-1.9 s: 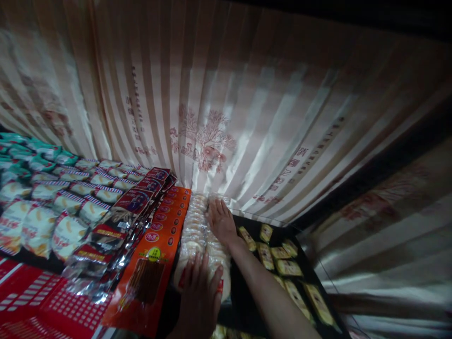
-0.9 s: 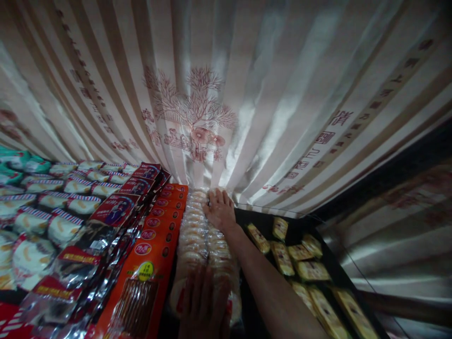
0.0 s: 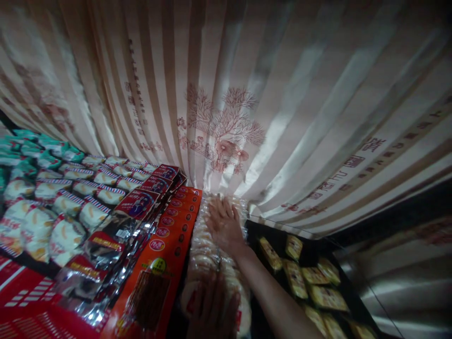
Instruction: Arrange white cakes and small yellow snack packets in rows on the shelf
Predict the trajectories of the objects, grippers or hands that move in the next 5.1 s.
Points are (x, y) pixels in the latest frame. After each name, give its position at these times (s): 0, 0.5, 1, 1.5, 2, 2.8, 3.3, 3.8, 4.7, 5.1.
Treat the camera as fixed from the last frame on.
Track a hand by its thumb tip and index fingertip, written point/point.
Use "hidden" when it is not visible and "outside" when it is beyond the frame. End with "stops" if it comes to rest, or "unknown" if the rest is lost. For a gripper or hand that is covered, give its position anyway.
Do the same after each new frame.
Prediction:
left hand: (235, 316)/(236, 295) (238, 323)/(235, 296) (220, 317)/(219, 283) (200, 208)/(202, 206) unknown
right hand: (208, 219)/(209, 207) (198, 231)/(200, 214) (245, 252)/(247, 237) unknown

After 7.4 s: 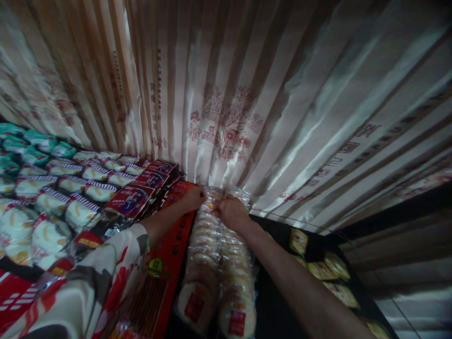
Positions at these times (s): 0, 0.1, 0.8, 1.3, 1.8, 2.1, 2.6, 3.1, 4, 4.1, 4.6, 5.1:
left hand: (203, 198)/(204, 199) (203, 198)/(204, 199) (203, 200)/(205, 204) (201, 202)/(203, 204) (201, 208)/(203, 208) (201, 207)/(203, 209) (197, 215)/(202, 215) (198, 213)/(202, 215) (197, 222)/(196, 222) (198, 229)/(197, 227) (196, 233)/(197, 232) (195, 245)/(195, 244)
right hand: (214, 213)/(217, 212) (215, 213)/(217, 213) (212, 215)/(214, 215) (214, 219)/(216, 218) (214, 211)/(215, 210) (212, 226)/(215, 227) (216, 218)/(216, 217) (215, 229)/(215, 231) (215, 235)/(216, 236) (215, 232)/(216, 233) (212, 253)/(215, 253) (211, 257)/(212, 253)

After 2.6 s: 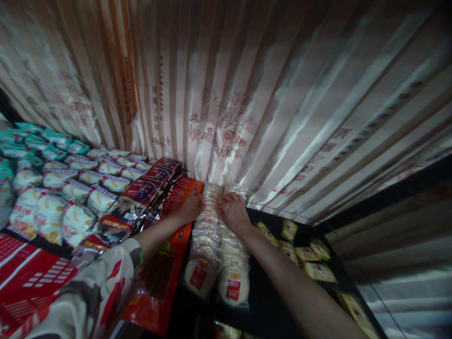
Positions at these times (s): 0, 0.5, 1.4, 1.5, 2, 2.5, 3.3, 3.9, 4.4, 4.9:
row of wrapped white rice cakes: (232, 236) (232, 236) (232, 236) (232, 236) (232, 236) (232, 236) (232, 236) (232, 236) (229, 231) (225, 225)
left hand: (200, 205)/(204, 206) (201, 204)/(204, 205) (200, 211)/(199, 211) (201, 217)/(200, 216) (199, 220)/(200, 220) (198, 230)/(199, 229) (196, 236)/(197, 234) (204, 278)/(205, 272) (223, 199)/(227, 200) (232, 182)/(231, 181)
right hand: (217, 208)/(217, 208) (216, 217)/(216, 219) (216, 222)/(217, 223) (216, 219)/(217, 221) (213, 237)/(215, 237) (212, 238)/(214, 236) (209, 251)/(212, 248) (209, 253)/(211, 251) (257, 196)/(250, 193) (242, 186)/(238, 190)

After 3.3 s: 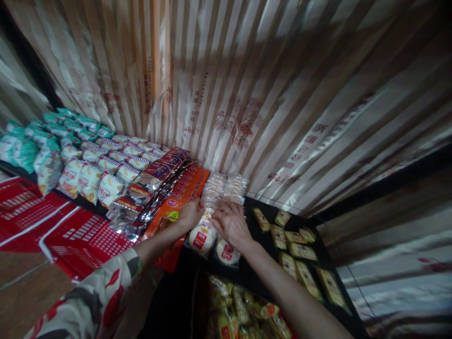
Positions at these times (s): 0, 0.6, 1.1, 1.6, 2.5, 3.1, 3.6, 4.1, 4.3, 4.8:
left hand: (202, 210)/(203, 208) (207, 239)/(207, 236) (227, 183)/(230, 185) (236, 173)/(235, 173) (233, 174)/(234, 175) (231, 175)/(235, 174) (236, 177)/(236, 178) stops
right hand: (213, 219)/(214, 218) (212, 220)/(213, 221) (257, 185)/(251, 183) (244, 176)/(241, 180) (243, 175)/(241, 177) (246, 182)/(246, 185) (249, 179)/(249, 185) (247, 183)/(246, 187) (248, 181)/(247, 186) (245, 186)/(246, 190)

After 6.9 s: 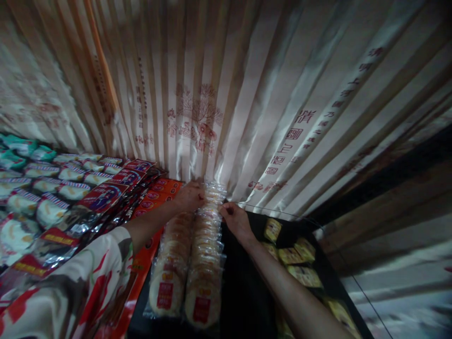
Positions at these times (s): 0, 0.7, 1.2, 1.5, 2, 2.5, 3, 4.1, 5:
left hand: (204, 199)/(202, 202) (202, 207)/(202, 207) (199, 205)/(198, 209) (200, 206)/(201, 205) (199, 210)/(199, 214) (200, 218)/(200, 214) (199, 219)/(198, 221) (196, 235)/(198, 232) (195, 244)/(195, 243)
right hand: (221, 206)/(222, 212) (223, 210)/(223, 216) (219, 221)/(220, 224) (221, 217)/(221, 223) (218, 228)/(220, 231) (221, 225)/(220, 228) (218, 234)/(220, 240) (217, 237)/(220, 245) (219, 252)/(222, 254)

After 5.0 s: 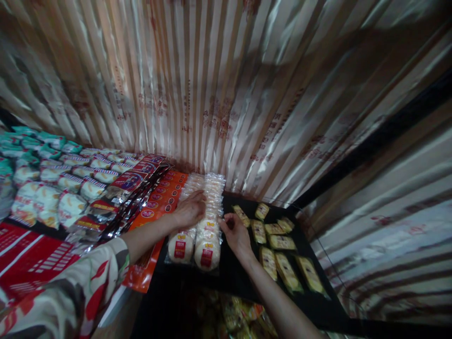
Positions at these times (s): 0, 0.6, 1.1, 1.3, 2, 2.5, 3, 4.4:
left hand: (203, 215)/(203, 214) (201, 215)/(202, 215) (203, 224)/(202, 224) (203, 225)/(205, 222) (219, 273)/(221, 255) (213, 258)/(216, 244) (216, 260)/(216, 246) (211, 277)/(219, 259)
right hand: (221, 219)/(224, 222) (221, 225)/(222, 232) (220, 237)/(223, 244) (220, 235)/(221, 243) (223, 204)/(225, 194) (203, 178)/(209, 173) (203, 178)/(210, 172) (246, 236)/(244, 223)

